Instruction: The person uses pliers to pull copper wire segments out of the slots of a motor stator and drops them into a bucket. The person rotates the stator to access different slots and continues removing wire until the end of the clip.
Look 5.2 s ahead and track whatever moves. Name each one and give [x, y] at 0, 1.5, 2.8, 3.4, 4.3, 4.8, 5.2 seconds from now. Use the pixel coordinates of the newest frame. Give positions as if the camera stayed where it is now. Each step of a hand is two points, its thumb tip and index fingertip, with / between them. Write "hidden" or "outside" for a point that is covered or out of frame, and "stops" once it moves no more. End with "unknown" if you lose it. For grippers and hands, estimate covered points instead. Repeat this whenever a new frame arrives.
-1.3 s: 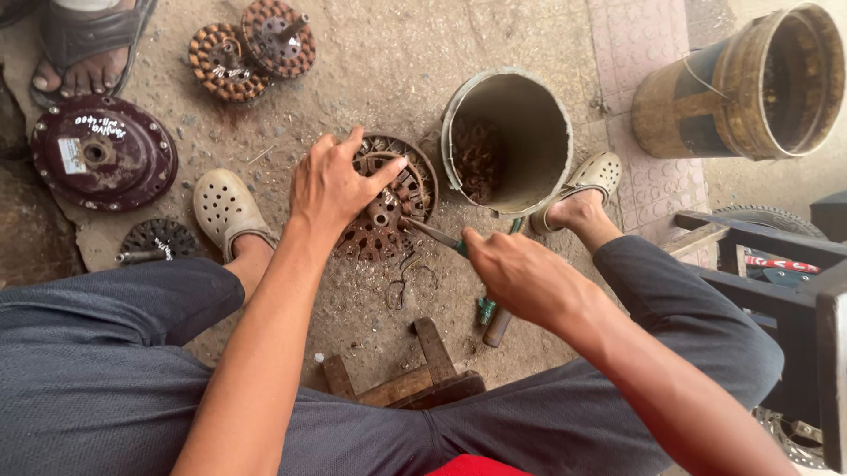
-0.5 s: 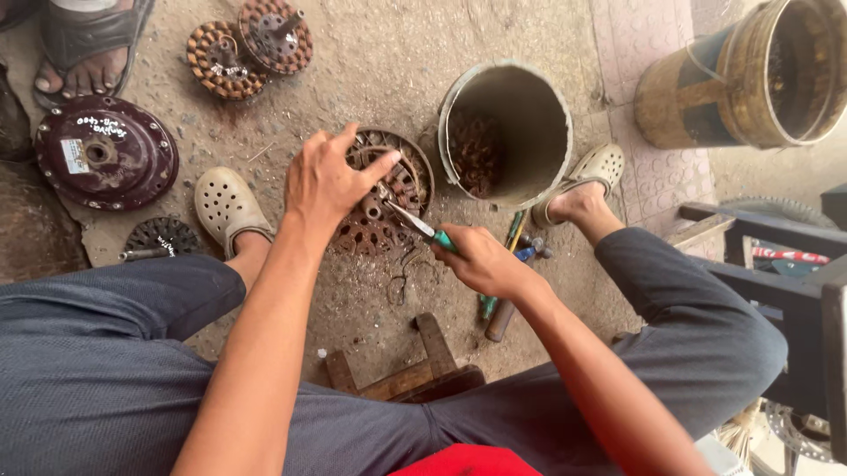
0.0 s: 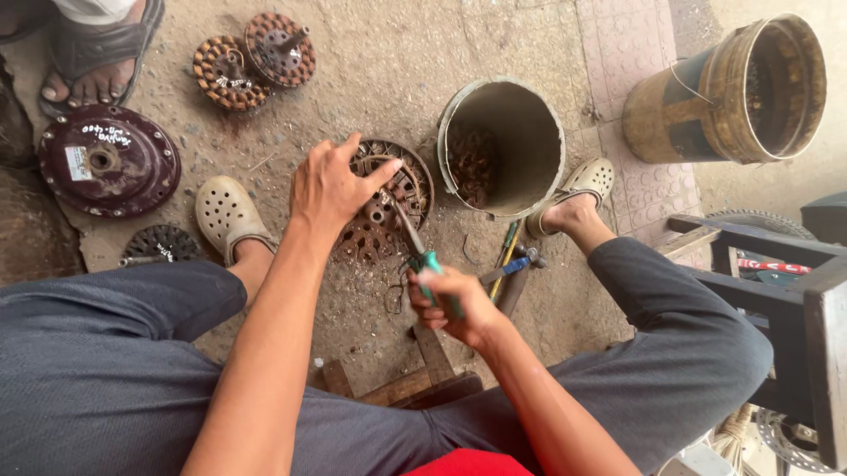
green-handled pliers: [420, 251] [469, 244] [441, 225] [425, 256] [489, 250] [454, 243] [460, 254]
left hand: [398, 173]/[355, 139] [394, 171]/[352, 140] [394, 179]/[360, 140] [394, 176]/[358, 139] [386, 164]/[355, 132] [321, 164]/[284, 170] [363, 178]/[318, 173]
right hand: [418, 281]/[418, 279] [474, 268]/[465, 242] [460, 220]/[463, 229] [419, 262]/[410, 278] [482, 272]/[484, 274] [448, 264]/[455, 269] [454, 270]/[462, 277]

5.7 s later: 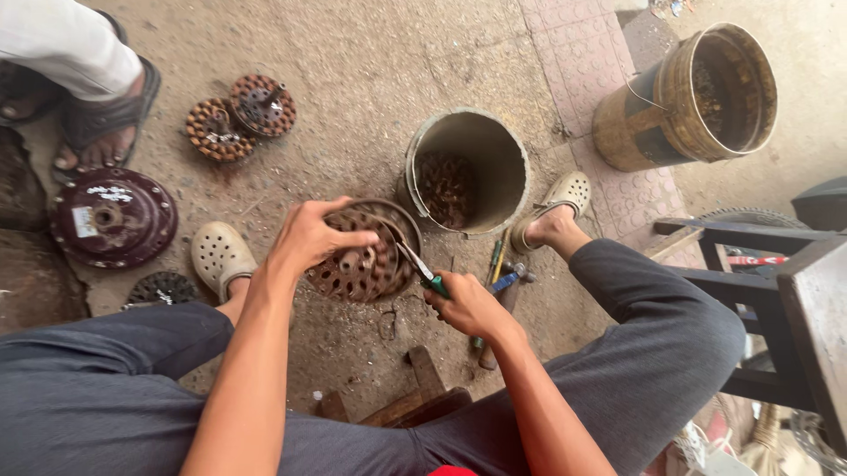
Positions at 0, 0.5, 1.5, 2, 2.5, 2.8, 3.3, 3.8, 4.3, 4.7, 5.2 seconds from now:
green-handled pliers: [427, 274] [435, 292] [430, 289] [423, 282] [427, 289] [435, 297] [511, 247] [474, 249] [446, 269] [446, 260] [438, 287]
round slotted motor stator: [356, 258] [384, 250] [388, 242] [390, 241] stops
copper wire segment: hidden hidden hidden hidden [401, 253] [407, 270] [515, 206] hidden hidden hidden hidden
left hand: [372, 238]/[361, 209] [393, 207]/[379, 187] [373, 186]/[374, 206] [373, 188]/[374, 205] [391, 203]/[379, 194] [395, 207]/[378, 195] [395, 206]/[376, 195] [352, 195]/[346, 213] [359, 198]/[344, 188] [372, 201]/[358, 180] [372, 205]/[363, 189]
right hand: [431, 291]/[437, 294] [441, 309]/[442, 295] [426, 297]/[433, 284] [412, 293]/[413, 296] [428, 309]/[419, 315] [442, 310]/[453, 299] [506, 277]/[497, 255] [478, 280]/[473, 256] [452, 287]/[450, 268] [455, 269]/[456, 262] [432, 292]/[435, 310]

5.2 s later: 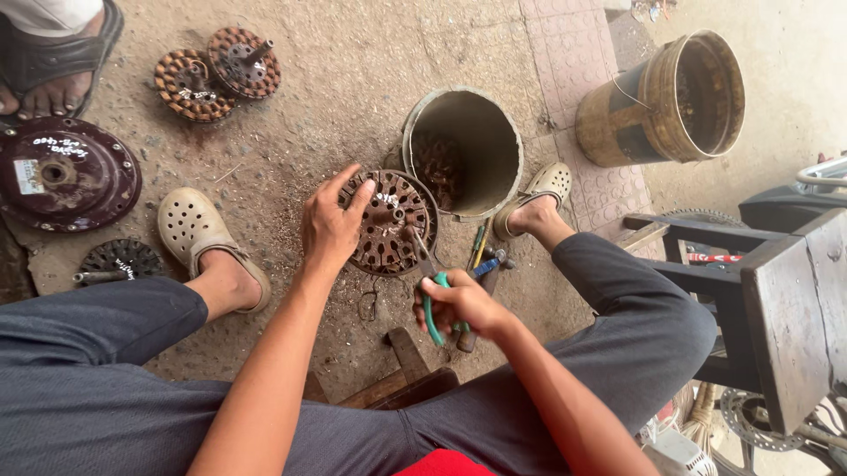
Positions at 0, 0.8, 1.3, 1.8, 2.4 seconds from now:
green-handled pliers: [431, 274] [442, 259] [444, 259] [434, 260] [487, 239]
copper wire segment: [410, 233] [408, 237] [412, 239] [408, 238] [476, 201]
right hand: [426, 279]/[427, 298] [445, 273]/[460, 274] [449, 274]/[465, 278] [429, 269]/[437, 284] [475, 249]/[475, 237]

